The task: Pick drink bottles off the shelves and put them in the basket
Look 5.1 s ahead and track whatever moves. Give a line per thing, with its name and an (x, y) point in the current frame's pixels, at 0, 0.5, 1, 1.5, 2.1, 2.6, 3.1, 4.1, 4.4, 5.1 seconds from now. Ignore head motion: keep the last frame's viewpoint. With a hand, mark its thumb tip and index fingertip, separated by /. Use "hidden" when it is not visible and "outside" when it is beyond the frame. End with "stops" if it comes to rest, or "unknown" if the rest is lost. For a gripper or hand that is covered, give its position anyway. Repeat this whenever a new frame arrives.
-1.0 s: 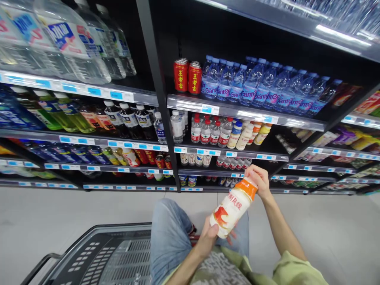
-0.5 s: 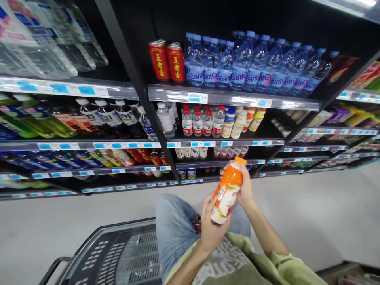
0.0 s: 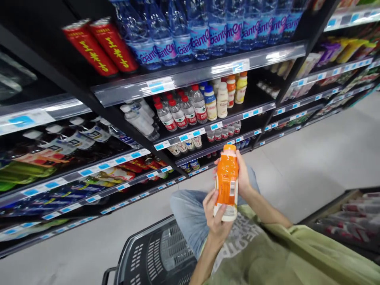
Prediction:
orange-capped drink bottle: (227, 183) (226, 183) (226, 180) (226, 182) (225, 181) (225, 181) (226, 181) (227, 181) (227, 181) (215, 208)
left hand: (229, 204)/(228, 205) (230, 204)/(232, 206) (234, 202)/(218, 189) (232, 203)/(213, 192) (232, 205)/(216, 191) (230, 205)/(214, 189) (233, 206)/(218, 189) (236, 205)/(219, 187) (234, 206)/(217, 188) (219, 206)/(216, 201)
right hand: (236, 149)/(221, 156) (225, 156)/(220, 158) (230, 155)/(226, 156) (230, 159)/(225, 155) (227, 158)/(223, 155) (229, 159)/(226, 157) (227, 158)/(225, 156) (228, 159)/(224, 156) (225, 159)/(222, 157) (219, 217)/(205, 192)

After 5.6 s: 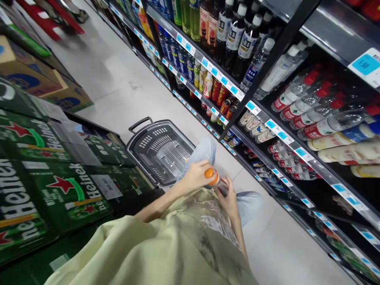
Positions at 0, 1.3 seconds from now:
orange-capped drink bottle: (213, 179) (187, 162)
left hand: (214, 173)/(212, 173) (187, 165)/(184, 165)
right hand: (216, 189)/(224, 176) (196, 193)/(194, 184)

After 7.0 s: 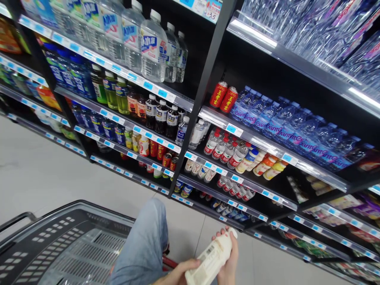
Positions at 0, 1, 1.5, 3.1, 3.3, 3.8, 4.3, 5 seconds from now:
left hand: (196, 260)/(208, 277) (198, 259)/(209, 271) (202, 261)/(209, 263) (206, 271)/(205, 256) (203, 260)/(209, 268) (203, 254)/(209, 275) (208, 266)/(206, 254) (205, 258)/(209, 268)
right hand: (228, 231)/(227, 230) (223, 231)/(222, 231) (223, 228)/(219, 230) (221, 228)/(219, 230) (223, 229)/(221, 230) stops

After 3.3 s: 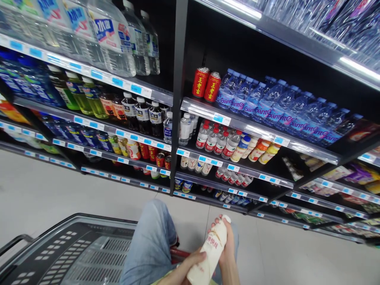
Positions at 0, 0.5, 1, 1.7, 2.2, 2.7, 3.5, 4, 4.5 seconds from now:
white-capped cream drink bottle: (209, 253) (210, 251) (211, 251) (210, 251) (210, 253) (210, 253) (214, 253) (201, 274) (169, 255)
left hand: (205, 251)/(213, 256) (205, 245)/(213, 262) (211, 255)/(210, 243) (207, 249)/(213, 255) (211, 258)/(209, 244) (206, 248)/(213, 251) (214, 261)/(214, 249) (204, 251)/(200, 242) (170, 250)/(169, 246)
right hand: (222, 218)/(221, 219) (223, 218)/(222, 219) (220, 216)/(219, 218) (221, 217)/(220, 217) (218, 219)/(219, 217) (223, 219)/(222, 218) (221, 222)/(221, 218) (191, 256)/(199, 221) (165, 274)/(171, 235)

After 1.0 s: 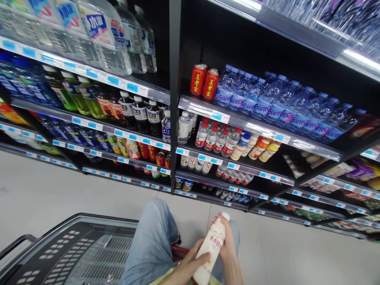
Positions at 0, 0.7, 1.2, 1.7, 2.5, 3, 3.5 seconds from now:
white-capped cream drink bottle: (211, 249) (210, 250) (210, 251) (210, 251) (215, 251) (201, 273) (169, 254)
left hand: (211, 253)/(210, 242) (207, 247)/(213, 253) (211, 257)/(210, 243) (205, 247)/(214, 249) (214, 259)/(214, 247) (204, 250)/(200, 241) (170, 249)/(169, 245)
right hand: (220, 215)/(219, 217) (221, 216)/(220, 216) (218, 217)/(219, 216) (223, 218)/(222, 216) (221, 220)/(221, 216) (192, 255)/(199, 220) (166, 273)/(171, 234)

